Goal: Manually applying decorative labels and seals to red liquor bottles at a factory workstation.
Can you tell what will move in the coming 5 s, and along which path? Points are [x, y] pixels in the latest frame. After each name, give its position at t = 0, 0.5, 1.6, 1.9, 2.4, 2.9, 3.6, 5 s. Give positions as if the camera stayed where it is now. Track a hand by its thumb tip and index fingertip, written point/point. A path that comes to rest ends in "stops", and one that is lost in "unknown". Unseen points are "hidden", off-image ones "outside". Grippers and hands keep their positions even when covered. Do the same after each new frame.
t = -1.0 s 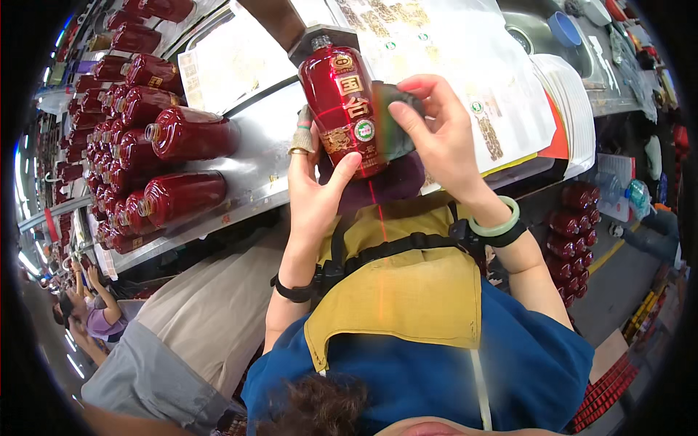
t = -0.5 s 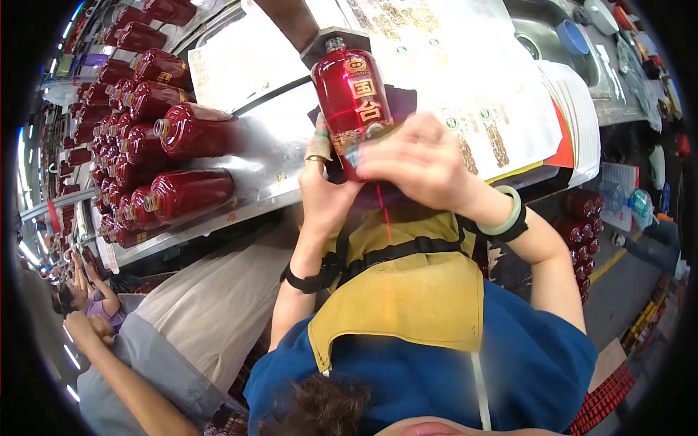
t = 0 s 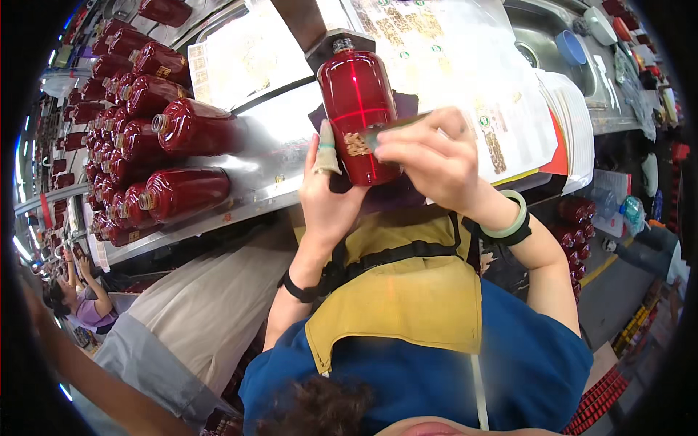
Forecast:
dark green squeegee card: [382, 133] [382, 123] [437, 118] [434, 111] [410, 88] [406, 81] [409, 98] [410, 94]
square gold character decal: hidden hidden hidden [346, 111] [363, 107] [371, 118] [358, 107] [360, 104]
left hand: [366, 173]/[333, 126] [381, 175]/[332, 127] [335, 113]/[315, 69] [379, 173]/[297, 94] [363, 157]/[307, 98] [360, 119]/[336, 88] [345, 102]/[328, 78] [344, 104]/[328, 77]
right hand: [397, 172]/[383, 166] [399, 132]/[395, 119] [438, 116]/[444, 100] [441, 102]/[434, 85] [373, 105]/[388, 89] [367, 92]/[385, 89] [367, 106]/[386, 98] [371, 101]/[385, 95]

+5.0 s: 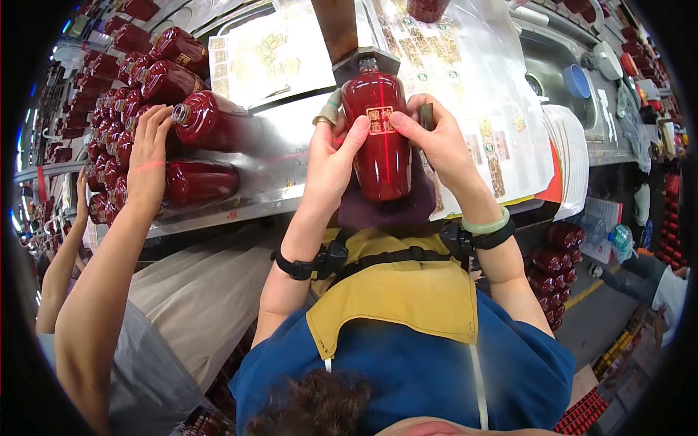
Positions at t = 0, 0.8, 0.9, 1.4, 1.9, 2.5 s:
dark green squeegee card: [426, 117] [427, 117] [428, 117] [418, 143] [406, 170] [407, 162]
right hand: [390, 119]/[402, 113] [389, 121]/[403, 113] [389, 121]/[403, 113] [406, 115]/[408, 106] [403, 153]/[404, 140] [412, 143]/[411, 129]

